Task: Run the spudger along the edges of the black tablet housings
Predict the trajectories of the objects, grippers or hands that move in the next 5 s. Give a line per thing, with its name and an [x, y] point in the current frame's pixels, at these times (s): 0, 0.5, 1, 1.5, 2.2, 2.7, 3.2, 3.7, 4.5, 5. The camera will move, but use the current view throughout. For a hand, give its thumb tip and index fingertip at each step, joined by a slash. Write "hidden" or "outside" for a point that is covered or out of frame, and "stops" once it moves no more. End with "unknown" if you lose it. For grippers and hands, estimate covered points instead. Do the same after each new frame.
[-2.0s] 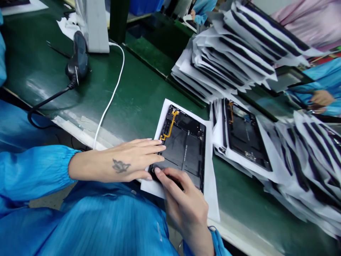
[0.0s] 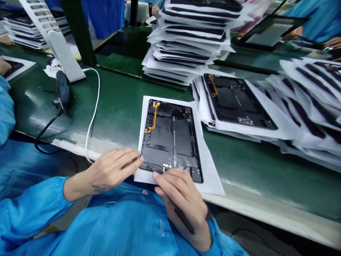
black spudger: [181, 215] [190, 218] [178, 175] [193, 179] [184, 216] [219, 191] [229, 179] [213, 154] hidden hidden
black tablet housing on white sheet: [172, 139] [172, 137] [171, 135] [171, 137] [171, 137] [172, 136] [224, 63] outside stops
left hand: [130, 164]/[142, 161] [136, 166]/[146, 161] [142, 172]/[150, 162] [134, 168]/[144, 163] [156, 172]/[157, 168] [153, 123]/[142, 111] outside outside [151, 141]/[170, 139] unknown
right hand: [160, 185]/[152, 177] [174, 187]/[164, 176] [158, 164]/[150, 166] [171, 169]/[162, 170] [167, 189]/[159, 180] [189, 174]/[178, 170] [220, 170]/[204, 162] [211, 149]/[198, 142] [188, 146]/[182, 135] unknown

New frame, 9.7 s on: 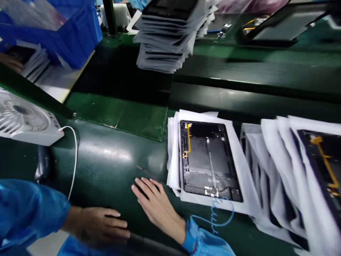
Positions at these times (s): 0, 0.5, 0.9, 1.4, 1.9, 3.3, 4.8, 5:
black spudger: [151, 176] [151, 176] [151, 176] [135, 173] hidden hidden [117, 255] [117, 254]
black tablet housing on white sheet: [209, 159] [209, 159] [209, 159] [209, 159] [201, 153] [138, 206] [133, 217] [134, 216]
left hand: [105, 247]/[125, 241] [109, 243]/[127, 238] [109, 230]/[123, 225] [107, 220]/[118, 213] [108, 216]/[120, 214] [114, 232]/[122, 207] [105, 238]/[108, 237] [108, 236]/[110, 237]
right hand: [142, 198]/[132, 186] [133, 219]/[126, 206] [141, 182]/[140, 171] [133, 179]/[136, 169] [192, 192]/[194, 181] unknown

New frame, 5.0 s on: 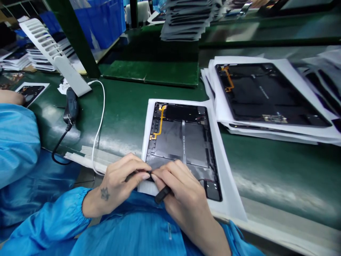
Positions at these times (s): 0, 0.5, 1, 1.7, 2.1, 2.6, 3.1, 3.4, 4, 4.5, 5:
black spudger: [162, 194] [162, 202] [153, 203] [164, 188] [169, 180] [168, 179] [169, 180] [167, 179] [163, 176] [193, 226] [202, 247]
black tablet housing on white sheet: [182, 147] [184, 148] [183, 148] [173, 143] [168, 146] [163, 146] [160, 145] [162, 144] [168, 144] [162, 151] [163, 149]
left hand: [147, 172]/[151, 170] [144, 171]/[147, 173] [136, 175]/[145, 168] [142, 174]/[153, 161] [151, 181]/[159, 157] [153, 180]/[159, 157] [152, 180]/[159, 156] [152, 179]/[158, 157] [150, 180]/[156, 156] [134, 176]/[146, 171] [138, 180]/[149, 171]
right hand: [159, 175]/[151, 181] [168, 181]/[151, 172] [164, 184]/[147, 172] [175, 182]/[156, 172] [168, 179]/[149, 171] [165, 180]/[149, 172] [167, 180]/[150, 171] [157, 181]/[150, 174] [159, 179]/[151, 173] [178, 217]/[160, 193] [184, 203]/[168, 191]

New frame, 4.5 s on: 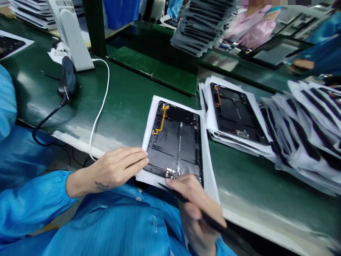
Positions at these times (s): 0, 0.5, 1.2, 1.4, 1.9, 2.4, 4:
black spudger: [194, 208] [192, 225] [181, 183] [180, 182] [186, 184] [189, 189] [198, 186]
left hand: [135, 165]/[147, 161] [140, 168]/[149, 162] [146, 176]/[152, 163] [142, 174]/[150, 165] [142, 169]/[149, 163] [142, 169]/[148, 164] [134, 151]/[154, 147]
right hand: [182, 201]/[162, 181] [174, 191]/[169, 180] [163, 170]/[154, 170] [162, 169]/[153, 169] [167, 171]/[158, 170] [170, 176]/[163, 174] [178, 171]/[169, 170]

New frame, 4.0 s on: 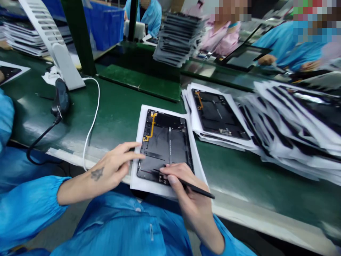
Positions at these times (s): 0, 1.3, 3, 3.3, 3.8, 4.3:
black spudger: [186, 184] [234, 150] [276, 110] outside [194, 226] [199, 214]
black tablet housing on white sheet: [166, 147] [166, 75] stops
black tablet housing on white sheet: [218, 113] [218, 113] [215, 112] [164, 148] stops
left hand: [127, 158]/[145, 153] [176, 50]/[171, 49] [232, 102]/[221, 103] [172, 141]/[164, 131] [140, 167]/[142, 166] [145, 195]/[140, 194]
right hand: [168, 173]/[160, 173] [225, 140]/[207, 132] [273, 121]/[253, 122] outside/[287, 149] [169, 201]/[161, 197] [179, 196]/[170, 190]

